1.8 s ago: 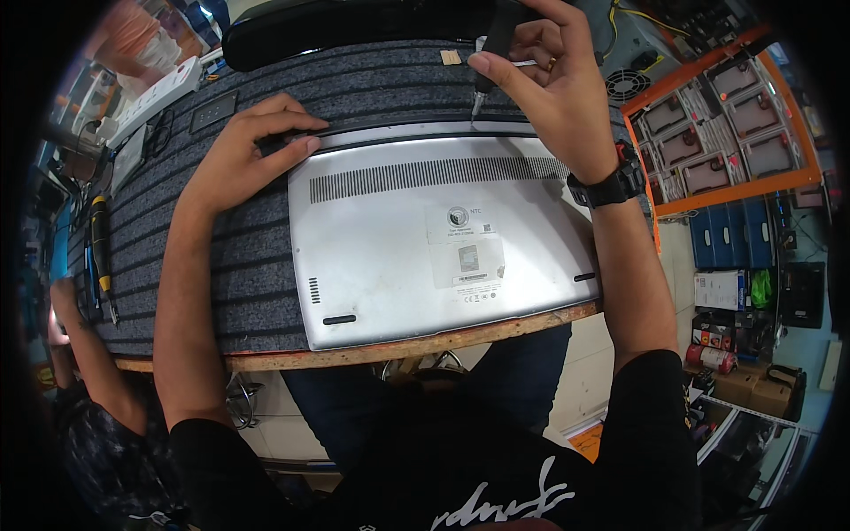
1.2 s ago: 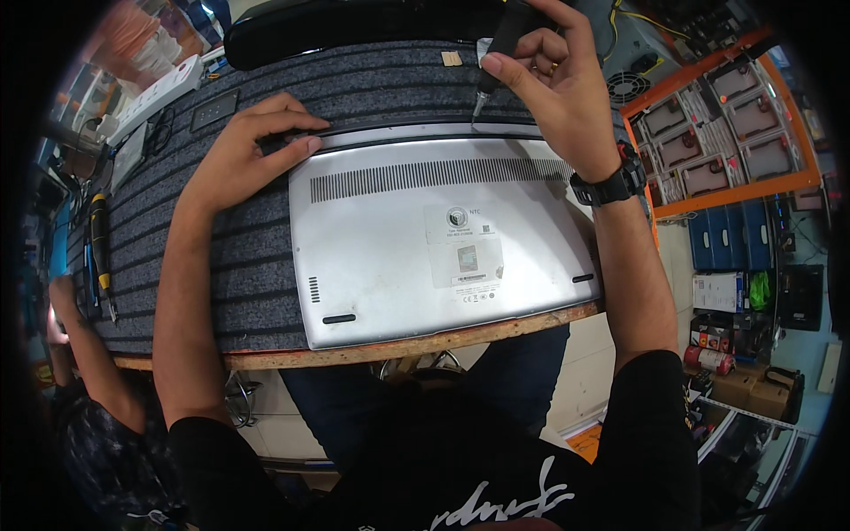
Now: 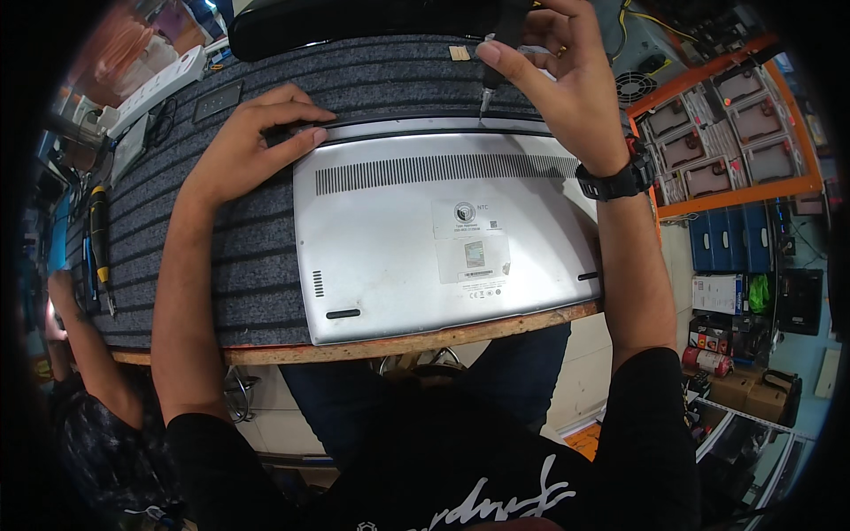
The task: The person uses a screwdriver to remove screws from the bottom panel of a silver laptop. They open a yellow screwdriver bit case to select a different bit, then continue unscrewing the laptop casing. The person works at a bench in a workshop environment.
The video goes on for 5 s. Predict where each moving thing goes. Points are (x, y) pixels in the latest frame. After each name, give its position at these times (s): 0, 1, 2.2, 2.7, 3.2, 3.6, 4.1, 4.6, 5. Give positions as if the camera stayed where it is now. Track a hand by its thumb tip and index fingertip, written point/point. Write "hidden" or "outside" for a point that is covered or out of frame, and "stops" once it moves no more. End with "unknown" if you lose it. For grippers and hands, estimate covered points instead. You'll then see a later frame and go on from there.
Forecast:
right hand: (500, 44)/outside (498, 54)/outside (496, 61)/outside (495, 55)/outside (502, 52)/outside (497, 54)/outside (503, 56)/outside stops

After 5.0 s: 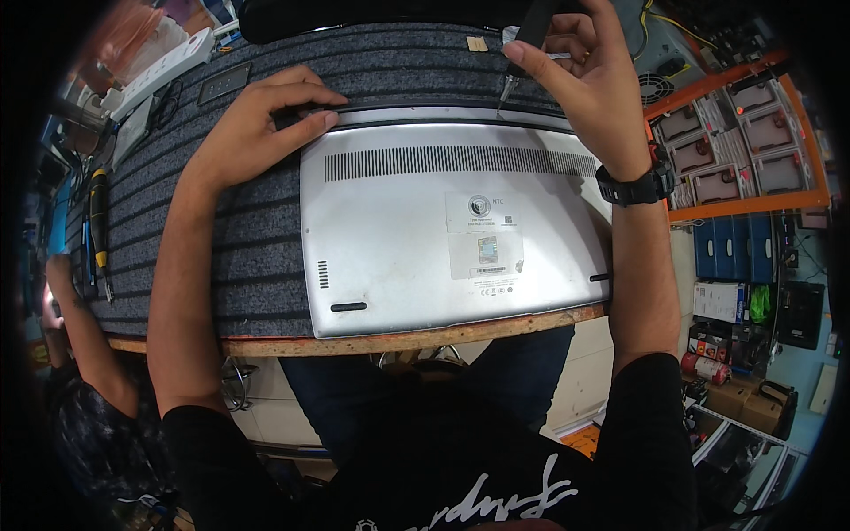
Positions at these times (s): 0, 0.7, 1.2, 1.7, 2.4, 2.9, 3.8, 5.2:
black-handled screwdriver: (527, 36) (552, 7) (593, 26) (549, 33) (535, 39) stops
left hand: (330, 122)/(338, 104) (413, 122)/(415, 99) (486, 111)/(482, 100) (415, 83)/(420, 78) (400, 94)/(393, 91) stops
right hand: (527, 51)/outside (570, 4)/outside (595, 37)/outside (540, 54)/outside (532, 53)/outside (532, 56)/outside (525, 54)/outside (520, 52)/outside

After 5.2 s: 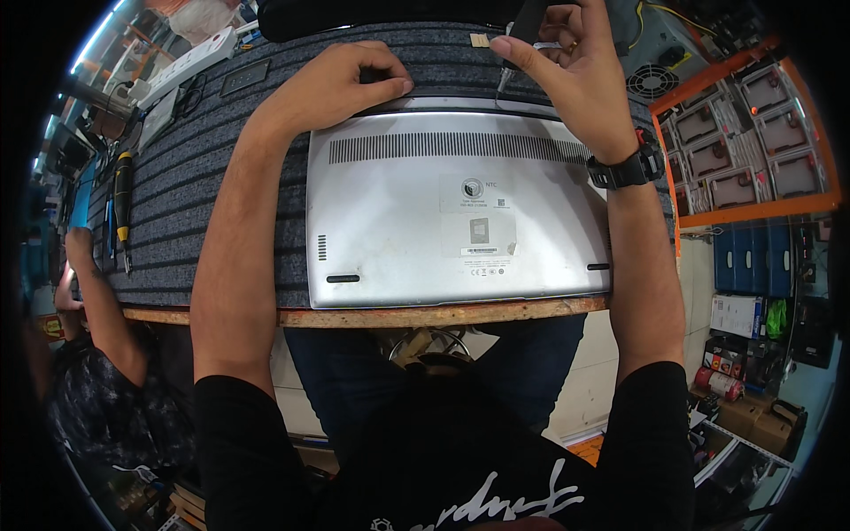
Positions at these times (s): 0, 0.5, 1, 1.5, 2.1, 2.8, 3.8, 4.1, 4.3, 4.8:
black-handled screwdriver: (523, 29) (528, 28) (524, 29) (547, 18) (581, 11) (585, 15) (451, 12) (480, 16) (477, 18) (470, 25)
left hand: (405, 88)/(400, 86) (406, 87)/(402, 86) (407, 88)/(403, 86) (476, 94)/(471, 79) (250, 43)/(252, 39) (272, 64)/(269, 59) (381, 84)/(391, 65) (389, 117)/(418, 96) (375, 105)/(400, 69) (382, 111)/(392, 93)
right hand: (513, 43)/outside (518, 42)/outside (522, 47)/outside (545, 18)/outside (560, 21)/outside (567, 26)/outside (449, 31)/outside (474, 25)/outside (479, 35)/outside (473, 41)/outside

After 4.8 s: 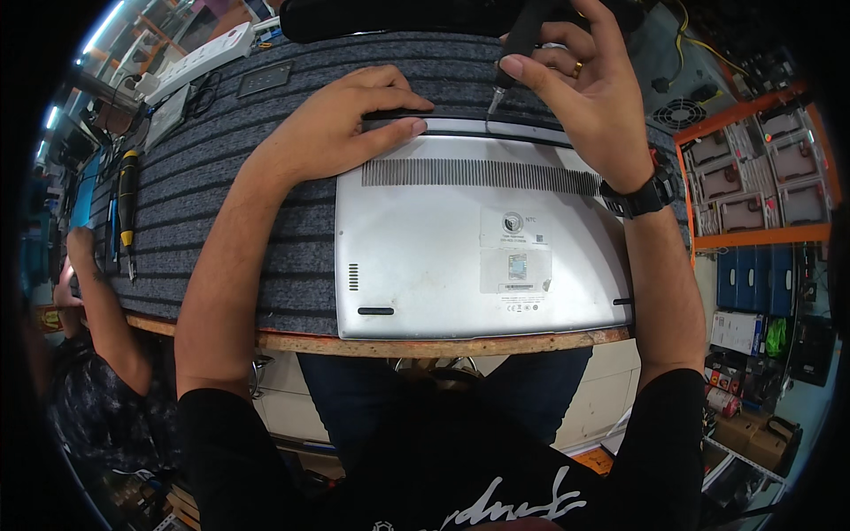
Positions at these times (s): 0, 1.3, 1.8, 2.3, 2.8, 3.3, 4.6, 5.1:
right hand: (520, 66)/outside (503, 62)/outside (507, 56)/outside (502, 59)/outside (508, 56)/outside (513, 56)/outside (509, 54)/outside (510, 50)/outside

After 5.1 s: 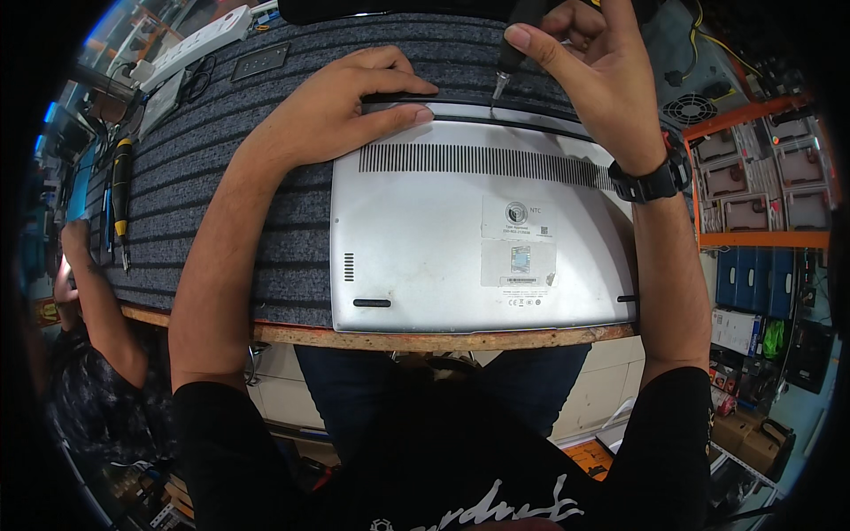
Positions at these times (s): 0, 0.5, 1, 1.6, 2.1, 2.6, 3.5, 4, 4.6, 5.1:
black-handled screwdriver: (518, 32) (516, 32) (512, 29) (514, 30) (513, 29) (512, 32) (526, 37) (508, 38) (520, 42) (536, 41)
right hand: (520, 32)/outside (517, 35)/outside (523, 35)/outside (513, 27)/outside (520, 23)/outside (517, 16)/outside outside/(551, 2) (488, 15)/(510, 13) (516, 23)/(528, 23) (507, 26)/(515, 5)

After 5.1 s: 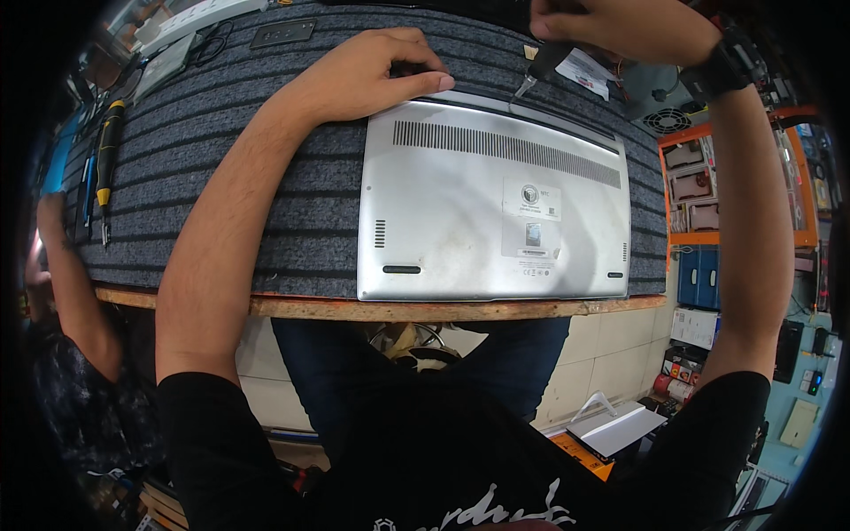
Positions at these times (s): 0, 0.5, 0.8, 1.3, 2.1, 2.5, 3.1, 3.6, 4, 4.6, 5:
black-handled screwdriver: (552, 53) (545, 26) (542, 15) (619, 81) (622, 86) (621, 81) (627, 85) (627, 85) (626, 84) (622, 86) (553, 41)
left hand: (433, 86)/(427, 78) (449, 84)/(448, 67) (457, 69)/(454, 58) (318, 11)/(313, 5) (287, 31)/(280, 27) (285, 24)/(283, 19) (288, 33)/(286, 26) (285, 33)/(281, 25) (288, 31)/(280, 26) (283, 24)/(280, 16) (483, 108)/(461, 103)
right hand: (534, 38)/(538, 22) (562, 14)/(563, 6) (559, 10)/outside (626, 81)/(618, 61) (630, 93)/(622, 76) (643, 89)/(636, 67) (649, 93)/(644, 68) (650, 92)/(645, 68) (649, 93)/(645, 68) (646, 80)/(650, 49) (587, 23)/(590, 3)

